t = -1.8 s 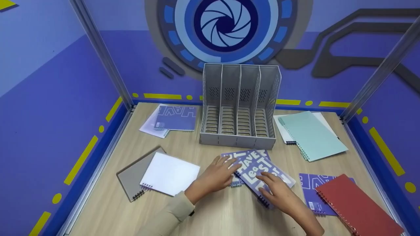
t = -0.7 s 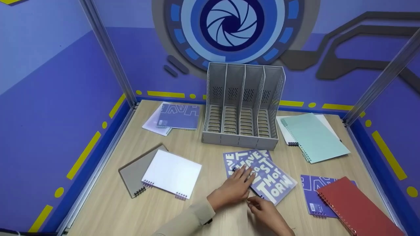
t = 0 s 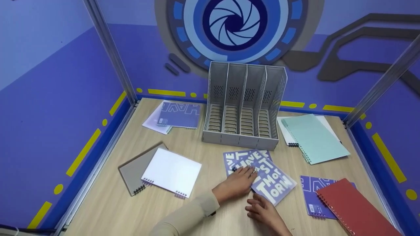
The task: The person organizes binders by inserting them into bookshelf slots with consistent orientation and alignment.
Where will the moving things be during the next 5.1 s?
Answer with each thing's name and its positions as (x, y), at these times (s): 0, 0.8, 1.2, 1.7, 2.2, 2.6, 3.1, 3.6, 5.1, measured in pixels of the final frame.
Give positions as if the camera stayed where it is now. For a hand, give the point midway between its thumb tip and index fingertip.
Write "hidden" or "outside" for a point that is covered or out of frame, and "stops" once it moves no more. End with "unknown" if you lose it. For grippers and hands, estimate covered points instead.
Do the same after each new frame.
purple spiral notebook with white lettering: (266, 178) (267, 176) (268, 171) (267, 167) (266, 166) (267, 164) (271, 158) (277, 160) (286, 137)
left hand: (256, 180) (256, 178) (257, 177) (256, 175) (257, 175) (258, 174) (231, 148) (208, 128) (207, 132)
right hand: (256, 201) (263, 195) (265, 186) (267, 179) (265, 176) (268, 176) (273, 174) (280, 175) (282, 153)

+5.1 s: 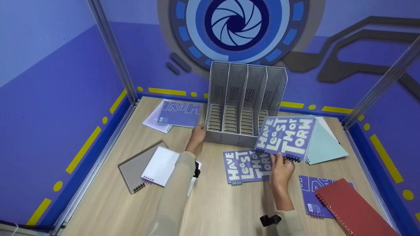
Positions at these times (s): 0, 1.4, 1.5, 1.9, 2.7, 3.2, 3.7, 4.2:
purple spiral notebook with white lettering: (285, 137) (290, 116) (288, 114) (278, 108) (271, 103) stops
right hand: (282, 153) (285, 134) (284, 132) (278, 124) (269, 123) stops

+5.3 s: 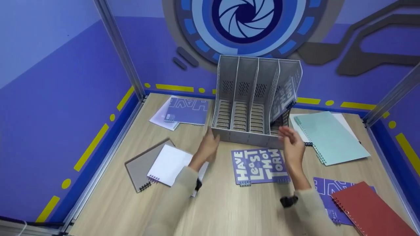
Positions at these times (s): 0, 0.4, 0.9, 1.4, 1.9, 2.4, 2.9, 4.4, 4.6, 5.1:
purple spiral notebook with white lettering: (259, 167) (259, 167) (259, 166) (260, 166) (260, 166) (261, 165) (261, 164) (264, 164) (267, 164) (268, 162)
left hand: (217, 134) (241, 182) (247, 186) (250, 182) (248, 179) (249, 180) (248, 178) (248, 170) (242, 156) (219, 130)
right hand: (286, 134) (282, 169) (285, 176) (296, 183) (295, 182) (291, 183) (278, 177) (275, 177) (277, 176) (278, 174)

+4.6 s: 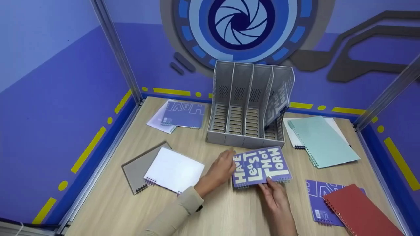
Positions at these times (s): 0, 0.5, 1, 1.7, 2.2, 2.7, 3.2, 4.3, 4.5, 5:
purple spiral notebook with white lettering: (261, 167) (262, 165) (264, 162) (262, 160) (267, 159) (275, 155) (281, 148) (292, 129) (291, 126) (291, 117)
left hand: (236, 158) (215, 134) (213, 129) (210, 132) stops
right hand: (270, 178) (272, 176) (274, 174) (272, 173) (276, 173) (283, 168) (289, 162) (297, 143) (296, 140) (296, 130)

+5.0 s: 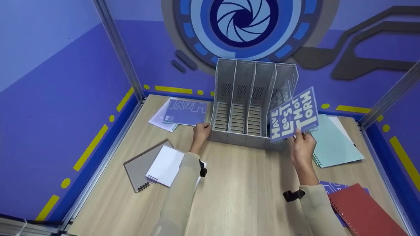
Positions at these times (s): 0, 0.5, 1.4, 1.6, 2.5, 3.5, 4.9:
purple spiral notebook with white lettering: (294, 116) (290, 108) (280, 102) (281, 101) (280, 101) (280, 104) (280, 104)
left hand: (211, 131) (211, 131) (211, 131) (212, 131) (211, 130) (211, 129) (153, 173)
right hand: (299, 129) (295, 119) (278, 115) (278, 115) (274, 121) (256, 137) (196, 195)

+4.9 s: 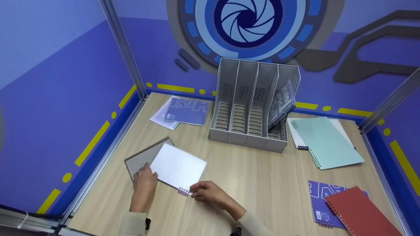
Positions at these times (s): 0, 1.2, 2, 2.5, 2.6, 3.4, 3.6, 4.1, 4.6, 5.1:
white spiral notebook: (178, 168) (176, 169) (183, 156) (196, 157) (198, 156) (206, 148) (208, 146) (231, 139) (252, 136) (270, 134)
left hand: (154, 171) (159, 170) (167, 161) (179, 166) (182, 168) (193, 167) (196, 166) (204, 159) (210, 141) (216, 130)
right hand: (195, 193) (197, 192) (202, 192) (202, 168) (202, 166) (210, 163) (216, 161) (236, 157) (257, 151) (273, 150)

